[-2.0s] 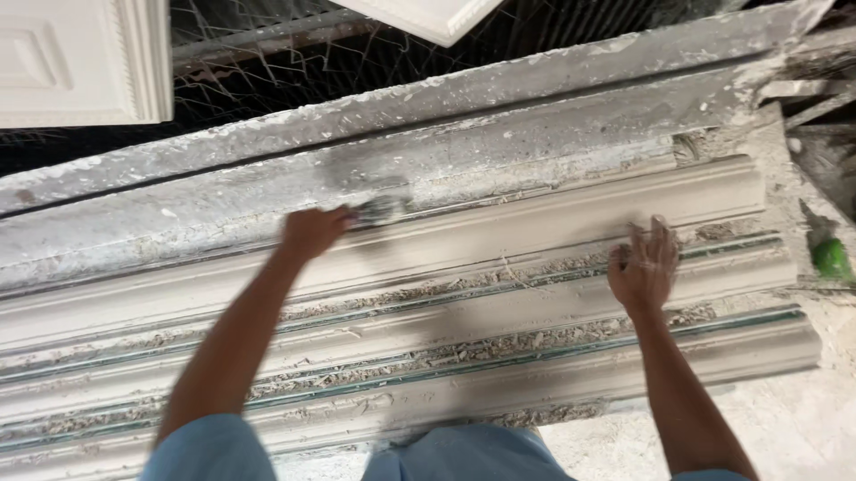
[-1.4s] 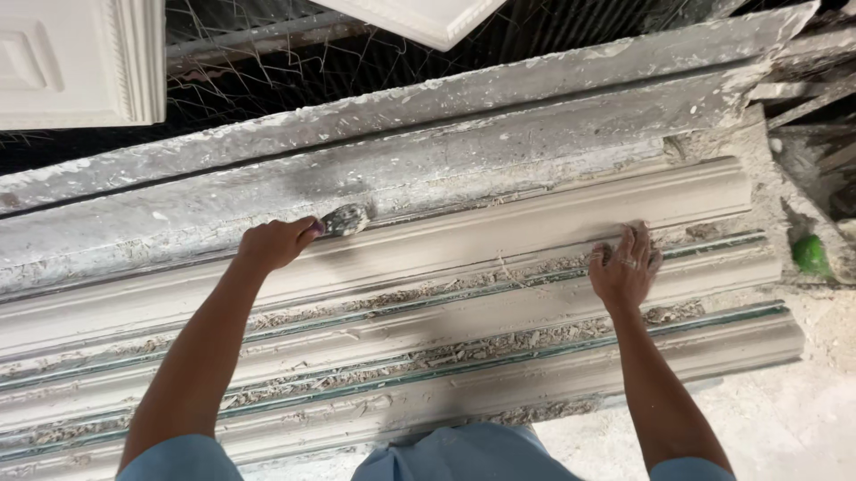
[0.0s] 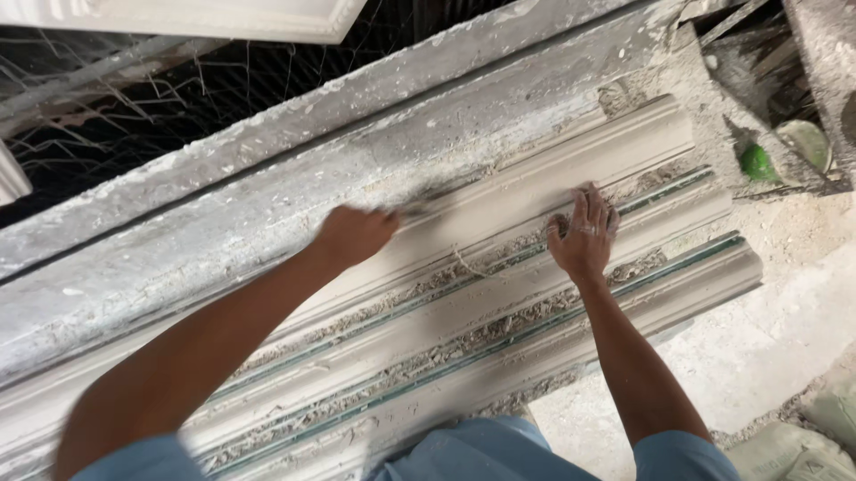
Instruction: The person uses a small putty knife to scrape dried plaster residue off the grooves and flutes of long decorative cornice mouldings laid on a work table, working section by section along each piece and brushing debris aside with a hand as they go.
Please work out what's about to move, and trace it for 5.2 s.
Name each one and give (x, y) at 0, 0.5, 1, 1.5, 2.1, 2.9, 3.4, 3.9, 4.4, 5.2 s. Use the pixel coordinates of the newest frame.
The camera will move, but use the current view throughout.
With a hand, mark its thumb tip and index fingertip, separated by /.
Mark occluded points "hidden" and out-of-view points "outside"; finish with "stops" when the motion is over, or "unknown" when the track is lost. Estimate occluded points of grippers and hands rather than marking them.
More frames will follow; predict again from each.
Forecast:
small putty knife: (412, 212) (450, 193) (489, 164) (470, 165) (441, 171) (492, 166) (567, 129) (584, 120) (586, 143) (551, 174)
long white plaster cornice moulding: (374, 262) (374, 262) (374, 262) (374, 262) (398, 270) (404, 278) (417, 267) (413, 270) (414, 270) (427, 270)
left hand: (392, 225)/(402, 212) (432, 203)/(440, 189) (462, 180)/(465, 171) (462, 176)/(462, 171) (424, 196)/(429, 176) (471, 186)/(489, 168) (551, 150)/(558, 136) (560, 143)/(571, 126) (568, 150)/(580, 142) (529, 179)/(535, 172)
right hand: (557, 220)/(576, 190) (553, 220)/(577, 190) (546, 222)/(573, 190) (645, 129)/(678, 110) (683, 121)/(686, 151) (675, 156)/(673, 169) (671, 158)/(670, 171) (667, 159)/(668, 171) (667, 160)/(667, 175) (665, 164)/(672, 169)

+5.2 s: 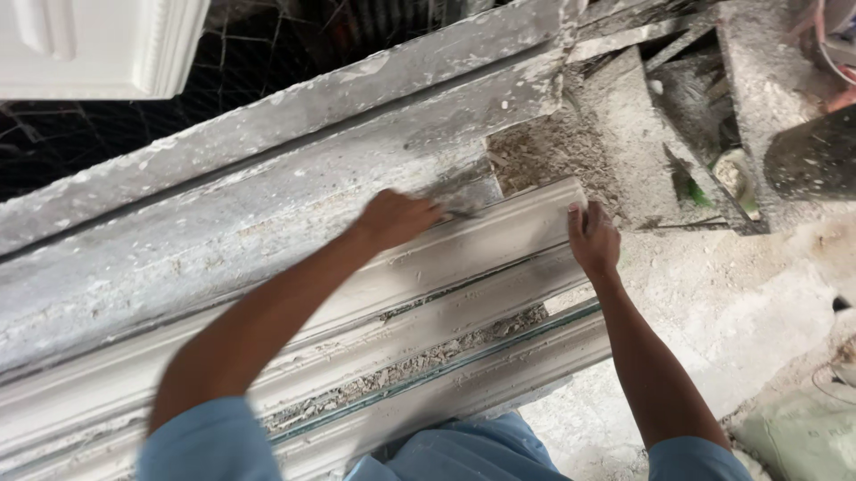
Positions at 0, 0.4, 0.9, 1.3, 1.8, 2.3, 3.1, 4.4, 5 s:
small putty knife: (452, 214) (499, 198) (444, 179) (382, 265) (402, 258) (514, 227) (535, 220) outside outside
long white plaster cornice moulding: (334, 302) (343, 291) (326, 282) (295, 268) (11, 349) stops
left hand: (428, 218)/(437, 210) (481, 192)/(472, 201) (428, 198)/(431, 176) (359, 302)/(370, 278) (398, 284)/(399, 273) (522, 244)/(519, 227) (523, 255)/(535, 230) outside outside
right hand: (573, 205)/(583, 209) (571, 205)/(582, 218) (562, 173)/(578, 190) (545, 142)/(561, 162) (573, 199)/(588, 174) (580, 207)/(589, 190) (590, 194)/(600, 172) outside/(131, 474) outside

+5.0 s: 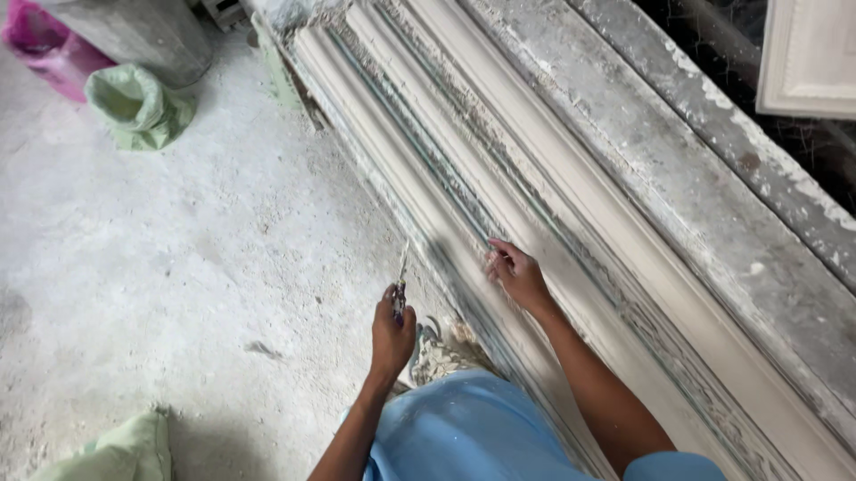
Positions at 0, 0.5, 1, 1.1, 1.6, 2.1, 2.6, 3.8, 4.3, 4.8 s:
small putty knife: (401, 281) (422, 86) (414, 48) (424, 55) (392, 19) (381, 15) (409, 63) (457, 115) (507, 164) (546, 215)
left hand: (409, 308)/(393, 285) (429, 109)/(414, 90) (436, 81)/(416, 62) (438, 71)/(417, 43) (409, 34)/(396, 21) (376, 27)/(374, 28) (391, 64)/(401, 71) (435, 114)/(444, 122) (480, 158)/(486, 167) (512, 207)/(512, 210)
right hand: (497, 256)/(493, 252) (502, 158)/(513, 143) (494, 135)/(517, 120) (494, 136)/(517, 122) (491, 131)/(514, 114) (499, 140)/(521, 124) (471, 235)/(506, 242) (462, 229)/(493, 231) (463, 223)/(491, 226) (457, 219)/(484, 219)

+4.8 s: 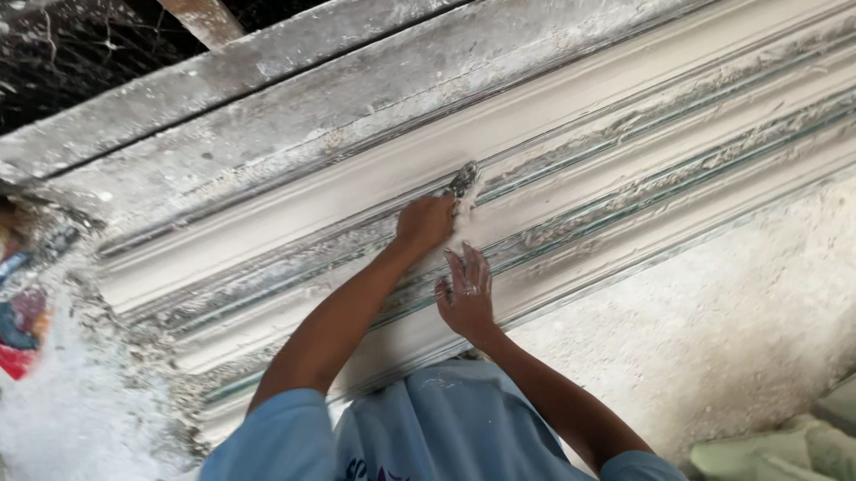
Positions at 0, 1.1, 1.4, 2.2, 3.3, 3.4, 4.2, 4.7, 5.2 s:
small putty knife: (460, 183) (463, 185) (590, 135) (704, 89) (643, 101) (662, 91) (780, 62) (744, 63) (767, 56)
left hand: (443, 217)/(444, 215) (458, 215)/(463, 202) (588, 153)/(583, 152) (689, 113)/(684, 112) (640, 124)/(635, 119) (657, 119)/(653, 112) (762, 81)/(758, 75) (743, 84)/(747, 72) (769, 78)/(774, 64)
right hand: (445, 280)/(453, 250) (590, 205)/(600, 178) (593, 202)/(601, 177) (664, 186)/(674, 161) (735, 145)/(748, 119) (735, 147)/(748, 121) outside outside outside

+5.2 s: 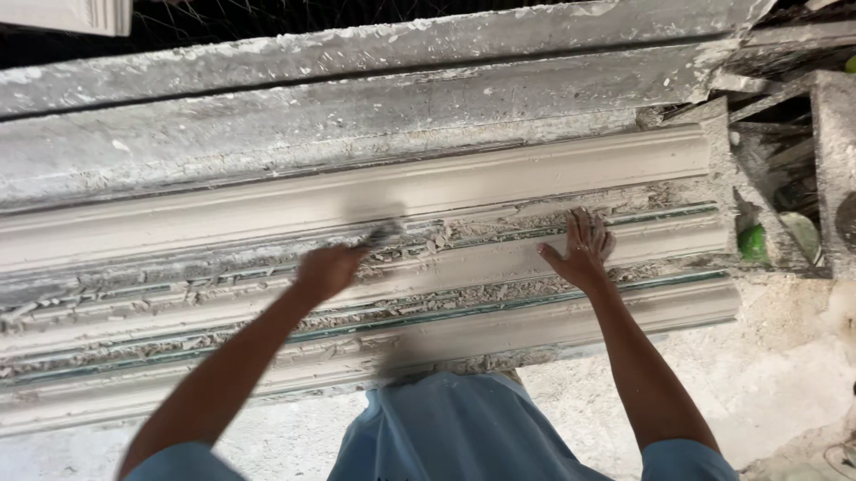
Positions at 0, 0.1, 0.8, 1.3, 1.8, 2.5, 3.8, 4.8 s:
small putty knife: (377, 237) (444, 230) (467, 233) (466, 224) (451, 240) (400, 236) (516, 216) (517, 211)
long white plaster cornice moulding: (361, 195) (361, 195) (361, 195) (361, 195) (367, 191) (394, 173) stops
left hand: (371, 260)/(386, 245) (429, 253)/(438, 244) (457, 251)/(470, 243) (446, 245)/(454, 224) (431, 266)/(441, 247) (359, 262)/(381, 247) (499, 234)/(511, 222) (498, 232)/(510, 221)
right hand: (535, 246)/(567, 206) (536, 245)/(571, 206) (538, 245)/(576, 205) (568, 224)/(592, 195) (674, 152)/(671, 160) (684, 155)/(699, 142) (648, 220)/(684, 198) (647, 219)/(676, 196)

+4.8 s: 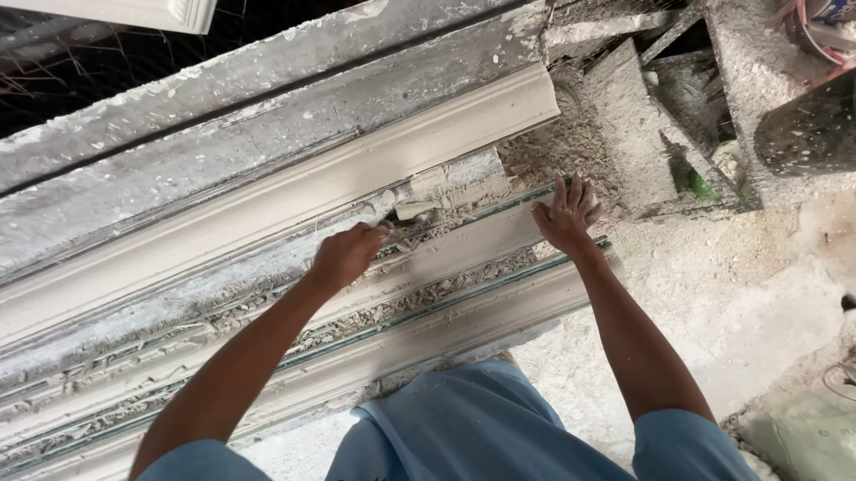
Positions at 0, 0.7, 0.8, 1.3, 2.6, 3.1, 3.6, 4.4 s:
small putty knife: (389, 222) (445, 203) (442, 204) (503, 188) (449, 189) (444, 178) (438, 191) (389, 225)
long white plaster cornice moulding: (294, 198) (294, 198) (294, 198) (294, 198) (294, 209) (293, 208) (293, 208) (272, 215)
left hand: (374, 247)/(384, 234) (427, 226)/(430, 215) (433, 220)/(429, 213) (486, 204)/(492, 191) (440, 211)/(448, 199) (428, 210)/(437, 188) (428, 216)/(435, 204) (389, 258)/(391, 238)
right hand: (529, 198)/(556, 167) (526, 203)/(551, 170) (524, 203)/(551, 170) (525, 202)/(560, 168) (548, 118)/(555, 108) (518, 169)/(531, 150) (520, 146)/(526, 150) (547, 121)/(546, 120)

